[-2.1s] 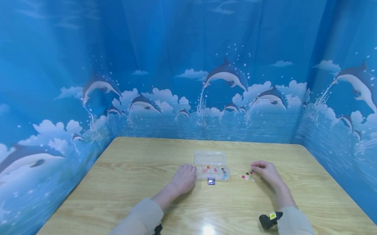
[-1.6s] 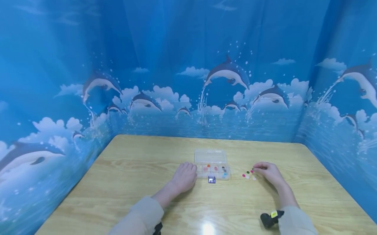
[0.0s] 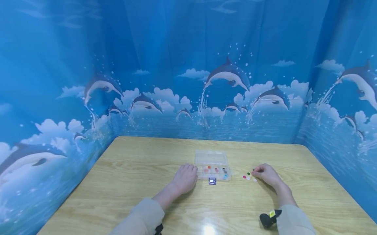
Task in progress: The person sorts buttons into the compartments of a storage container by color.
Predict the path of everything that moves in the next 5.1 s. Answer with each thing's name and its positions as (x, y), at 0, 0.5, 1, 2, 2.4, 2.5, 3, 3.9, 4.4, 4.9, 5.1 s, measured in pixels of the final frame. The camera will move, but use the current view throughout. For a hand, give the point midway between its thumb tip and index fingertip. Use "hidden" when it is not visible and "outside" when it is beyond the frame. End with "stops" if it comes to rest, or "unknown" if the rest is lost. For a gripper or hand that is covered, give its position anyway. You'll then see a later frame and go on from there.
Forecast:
pink button: (253, 174) (252, 173) (251, 169) (238, 165) (231, 166) (230, 166) (223, 167) (216, 175) stops
right hand: (253, 174) (253, 174) (251, 170) (239, 166) (232, 167) (230, 167) (224, 167) (220, 169) (226, 166) (236, 164) (239, 164)

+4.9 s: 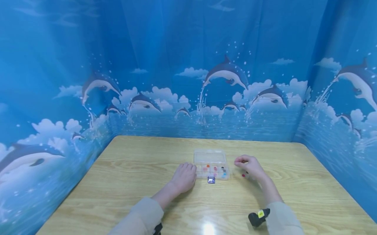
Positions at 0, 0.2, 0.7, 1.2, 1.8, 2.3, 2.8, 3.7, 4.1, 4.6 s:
pink button: (243, 175) (243, 175) (243, 175) (243, 175) (243, 175) (243, 175) (243, 176) (242, 170) (238, 168) (233, 167)
right hand: (235, 163) (238, 163) (245, 166) (244, 170) (242, 174) (243, 175) (244, 176) (243, 170) (238, 167) (233, 167)

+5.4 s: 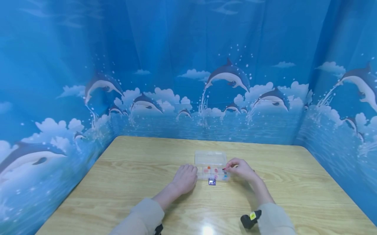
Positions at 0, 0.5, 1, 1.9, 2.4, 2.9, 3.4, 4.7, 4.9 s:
pink button: (223, 169) (219, 170) (218, 175) stops
right hand: (225, 169) (220, 170) (220, 170) (234, 164) (245, 163) (253, 164) (255, 167) (254, 171) (255, 172)

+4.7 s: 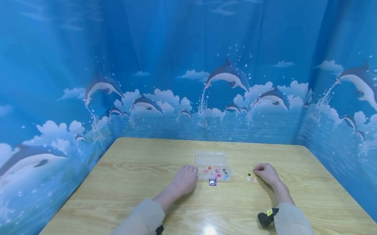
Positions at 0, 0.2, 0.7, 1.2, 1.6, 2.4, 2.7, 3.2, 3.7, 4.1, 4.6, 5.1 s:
dark green button: (254, 171) (253, 171) (253, 171) (250, 167) (246, 164) (231, 163) (226, 163) (219, 164) (214, 165) (210, 167) (209, 168) (207, 175)
right hand: (255, 171) (255, 171) (255, 172) (251, 169) (247, 166) (232, 163) (227, 163) (220, 164) (215, 166) (212, 168) stops

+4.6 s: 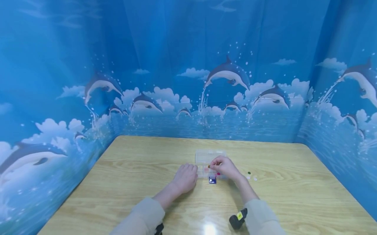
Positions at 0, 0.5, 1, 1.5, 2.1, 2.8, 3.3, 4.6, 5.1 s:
dark green button: (209, 166) (207, 174) stops
dark green button: (249, 173) (249, 173) (249, 173) (249, 173) (249, 173) (249, 173) (249, 173) (249, 168) (246, 166)
right hand: (210, 167) (211, 167) (220, 164) (234, 161) (247, 163) (250, 168) (249, 171) (249, 169) (246, 165)

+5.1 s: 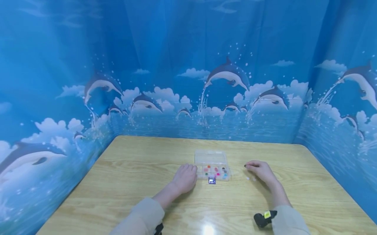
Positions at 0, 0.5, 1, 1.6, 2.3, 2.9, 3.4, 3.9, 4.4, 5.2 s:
dark green button: (245, 166) (239, 164) (233, 163) (226, 162) (219, 164) (213, 165) (210, 166) (209, 168) (209, 174) (209, 174)
right hand: (246, 166) (239, 163) (233, 163) (226, 163) (220, 164) (214, 165) (211, 166) (209, 168) (212, 166) (232, 160)

